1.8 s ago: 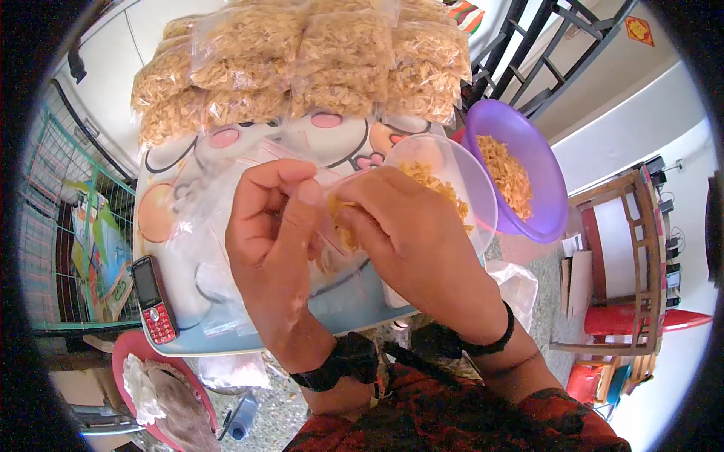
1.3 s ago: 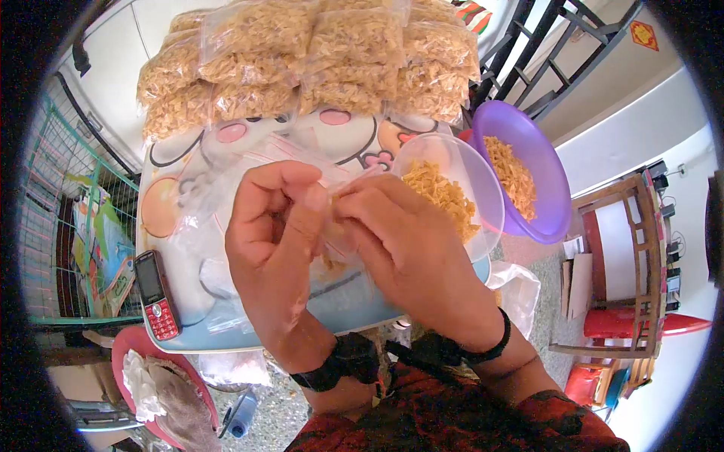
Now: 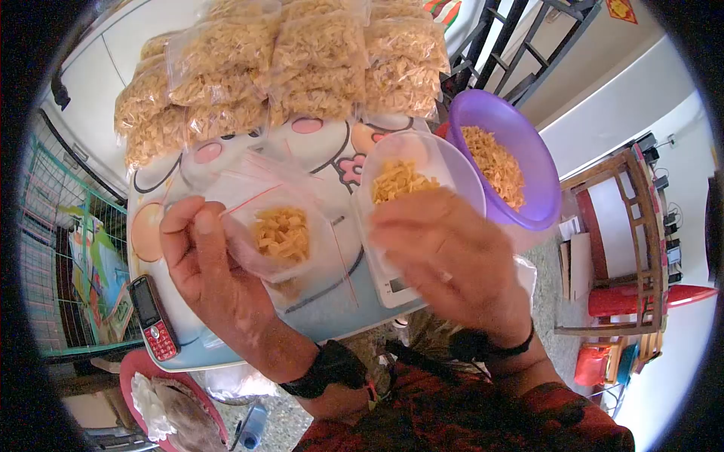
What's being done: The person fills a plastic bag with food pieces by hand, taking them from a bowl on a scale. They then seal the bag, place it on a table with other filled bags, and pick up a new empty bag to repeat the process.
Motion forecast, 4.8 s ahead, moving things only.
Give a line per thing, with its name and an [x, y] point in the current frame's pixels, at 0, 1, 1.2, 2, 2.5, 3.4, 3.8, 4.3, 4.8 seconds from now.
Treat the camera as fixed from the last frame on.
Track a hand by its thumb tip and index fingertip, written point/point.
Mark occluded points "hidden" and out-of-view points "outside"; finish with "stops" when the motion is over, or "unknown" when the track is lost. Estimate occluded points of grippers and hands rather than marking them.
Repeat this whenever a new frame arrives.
clear zip-top plastic bag: [283, 242] [297, 236] [294, 238] [309, 230] [320, 225] [320, 225] [320, 226] [324, 227] [311, 240]
handful of yellow food pieces: hidden [400, 198] [405, 205] [438, 182] [447, 176] [451, 170] [447, 168] [356, 197] [310, 212]
left hand: [206, 208]/[200, 199] [241, 195]/[235, 184] [237, 199]/[230, 187] [242, 191]/[233, 182] [262, 188]/[255, 173] [258, 188]/[252, 175] [255, 189]/[252, 175] [278, 182]/[273, 172] [282, 187]/[273, 177]
right hand: [394, 260]/[385, 235] [406, 225]/[404, 190] [408, 218]/[407, 189] [438, 183]/[440, 169] [445, 177]/[446, 170] [475, 165]/[458, 146] [470, 167]/[455, 149] [376, 197]/[366, 170] [332, 227]/[327, 213]

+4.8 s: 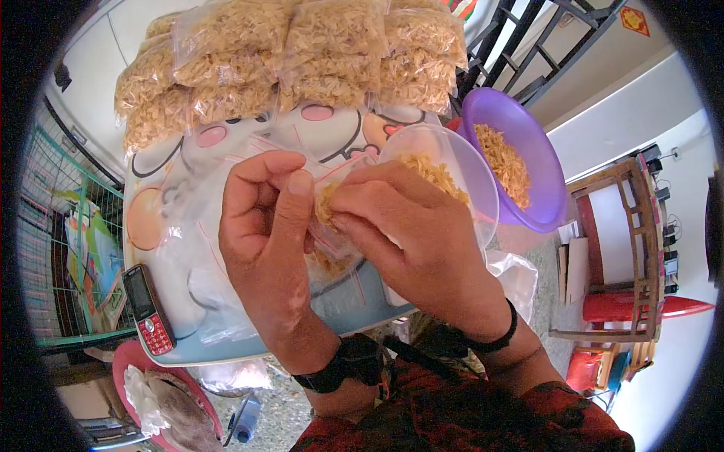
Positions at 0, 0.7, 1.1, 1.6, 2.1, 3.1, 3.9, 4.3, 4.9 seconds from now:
clear zip-top plastic bag: [328, 234] [317, 240] [313, 226] [315, 223] [324, 218] [332, 216] [333, 217] [349, 230] [378, 257]
handful of yellow food pieces: hidden hidden hidden hidden hidden [443, 194] [466, 178] [491, 178] [498, 183]
left hand: [299, 174]/[289, 163] [285, 184]/[277, 174] [256, 174]/[250, 166] [249, 182]/[238, 169] [261, 177]/[250, 165] [267, 169]/[260, 161] [265, 171]/[261, 162] [275, 186]/[269, 173] [349, 217]/[324, 191]
right hand: [351, 221]/[348, 205] [331, 259]/[312, 225] [344, 265]/[320, 231] [427, 193]/[423, 158] [432, 179]/[432, 159] [442, 210]/[441, 183] [464, 180]/[459, 173] [507, 178]/[493, 163] [516, 184]/[506, 167]

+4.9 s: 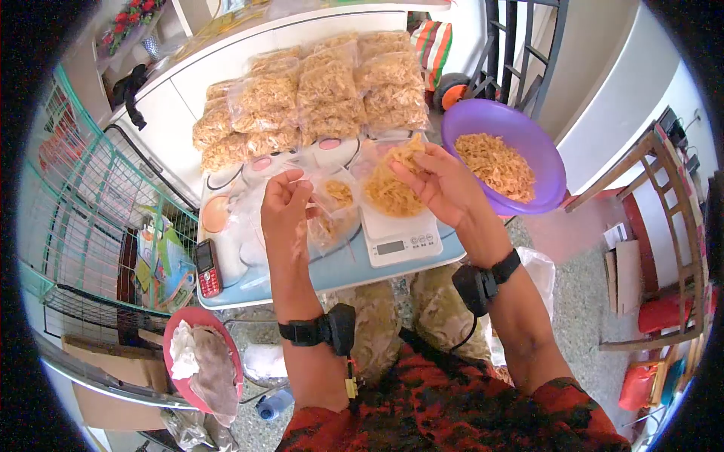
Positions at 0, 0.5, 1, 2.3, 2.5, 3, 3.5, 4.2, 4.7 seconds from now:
clear zip-top plastic bag: [333, 209] [336, 212] [331, 216] [316, 214] [308, 222] [310, 215] [290, 215] [291, 213] [304, 210]
handful of yellow food pieces: [405, 156] [412, 159] [337, 175] [308, 190] hidden hidden hidden hidden hidden
left hand: [308, 183]/[302, 174] [317, 181]/[307, 171] [312, 179]/[304, 167] [280, 186]/[275, 178] [289, 183]/[284, 176] [277, 184]/[272, 172] [266, 214]/[273, 245] [269, 198]/[272, 202] [277, 184]/[280, 189]
right hand: [418, 153]/[410, 145] [421, 169]/[410, 143] [334, 190]/[335, 176] [322, 203]/[317, 192] [319, 221]/[314, 205] [302, 179]/[298, 170] [284, 172]/[285, 167] [305, 187]/[312, 182] [370, 153]/[376, 151]

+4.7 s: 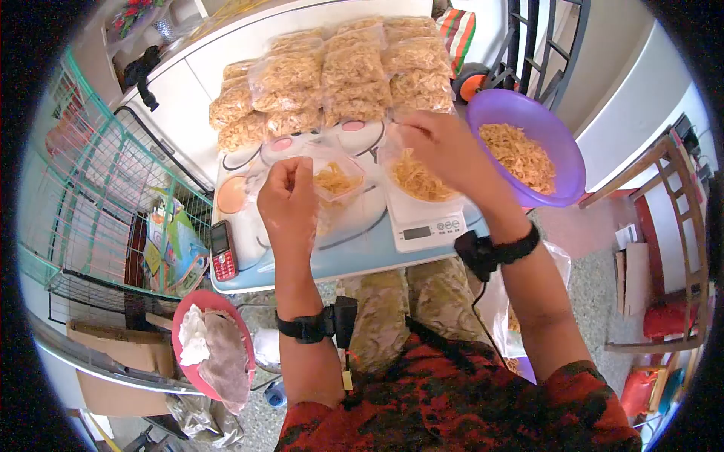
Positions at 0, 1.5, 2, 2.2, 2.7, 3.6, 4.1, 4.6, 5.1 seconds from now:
clear zip-top plastic bag: [334, 190] [364, 191] [365, 191] [365, 190] [364, 191] [361, 204] [353, 204] [336, 208] [327, 190]
handful of yellow food pieces: hidden hidden [438, 148] [434, 143] [432, 139] [357, 175] hidden hidden hidden
left hand: [306, 162]/[308, 168] [343, 161]/[343, 166] [343, 160]/[343, 164] [343, 161]/[343, 165] [340, 164]/[341, 167] [339, 163]/[342, 167] [334, 161]/[337, 168] [318, 164]/[322, 173] [294, 167]/[297, 174]
right hand: [405, 133]/[410, 132] [450, 193]/[445, 174] [438, 159]/[435, 143] [431, 153]/[432, 143] [442, 133]/[435, 129] [359, 183]/[361, 177] [349, 182]/[354, 175] [355, 205]/[338, 201] [382, 175]/[359, 153]

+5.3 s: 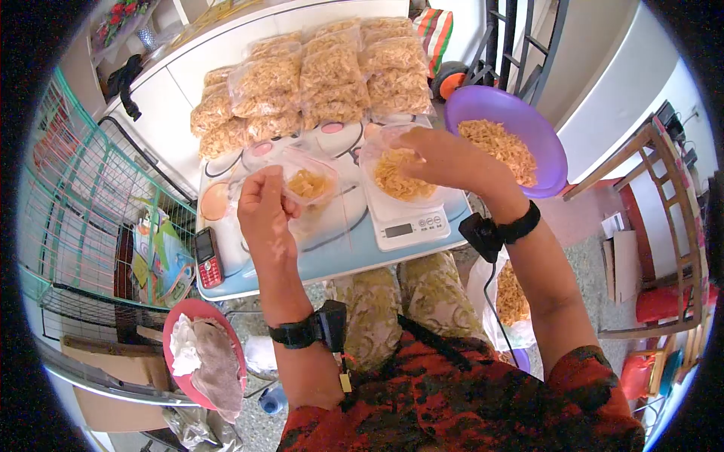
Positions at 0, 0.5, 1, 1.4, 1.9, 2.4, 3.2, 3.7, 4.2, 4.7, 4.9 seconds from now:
clear zip-top plastic bag: [309, 192] [326, 193] [330, 189] [332, 190] [334, 190] [334, 192] [336, 192] [322, 207] [311, 202] [298, 212] [293, 204]
handful of yellow food pieces: hidden hidden hidden hidden [421, 144] [421, 134] [338, 144] [319, 182] hidden hidden hidden
left hand: [275, 167]/[278, 175] [296, 165]/[300, 173] [300, 162]/[303, 170] [301, 164]/[305, 171] [304, 165]/[308, 170] [303, 166]/[307, 172] [305, 168]/[309, 173] [296, 170]/[301, 175] [280, 177]/[284, 183] [269, 180]/[273, 185] [256, 180]/[261, 187]
right hand: [401, 173]/[384, 143] [404, 182]/[397, 168] [420, 165]/[419, 151] [415, 186]/[409, 167] [427, 148]/[420, 135] [419, 135]/[412, 132] [338, 151]/[332, 137] [321, 188]/[323, 178] [318, 180]/[315, 170] [298, 192]/[291, 183] [320, 198]/[303, 187]

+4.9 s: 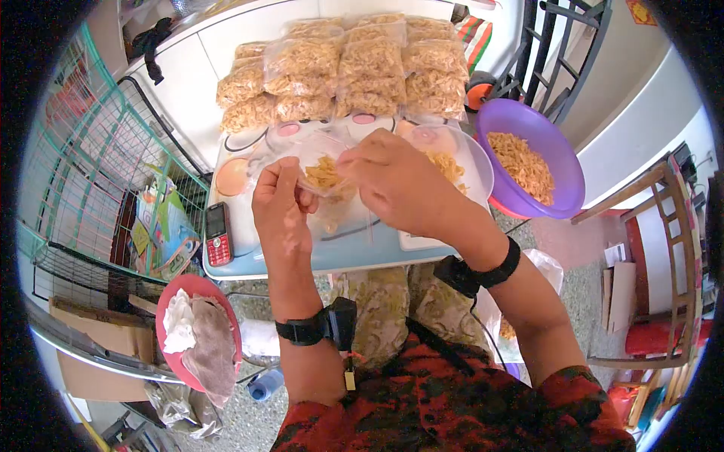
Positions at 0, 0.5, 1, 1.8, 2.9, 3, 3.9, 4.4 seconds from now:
clear zip-top plastic bag: [328, 190] [335, 197] [342, 185] [363, 185] [366, 187] [367, 187] [357, 201] [352, 197]
handful of yellow food pieces: hidden hidden hidden [438, 148] [447, 139] [445, 132] [349, 173] [347, 172]
left hand: [292, 159]/[295, 167] [310, 161]/[313, 167] [303, 156]/[308, 165] [330, 154]/[332, 159] [335, 158]/[337, 163] [337, 158]/[339, 162] [330, 160]/[335, 166] [321, 161]/[326, 166]
right hand: [362, 188]/[346, 173] [357, 203]/[336, 191] [432, 179]/[425, 156] [437, 157]/[435, 152] [462, 135]/[453, 132] [457, 130]/[447, 126] [360, 176]/[363, 170] [360, 178]/[353, 161]

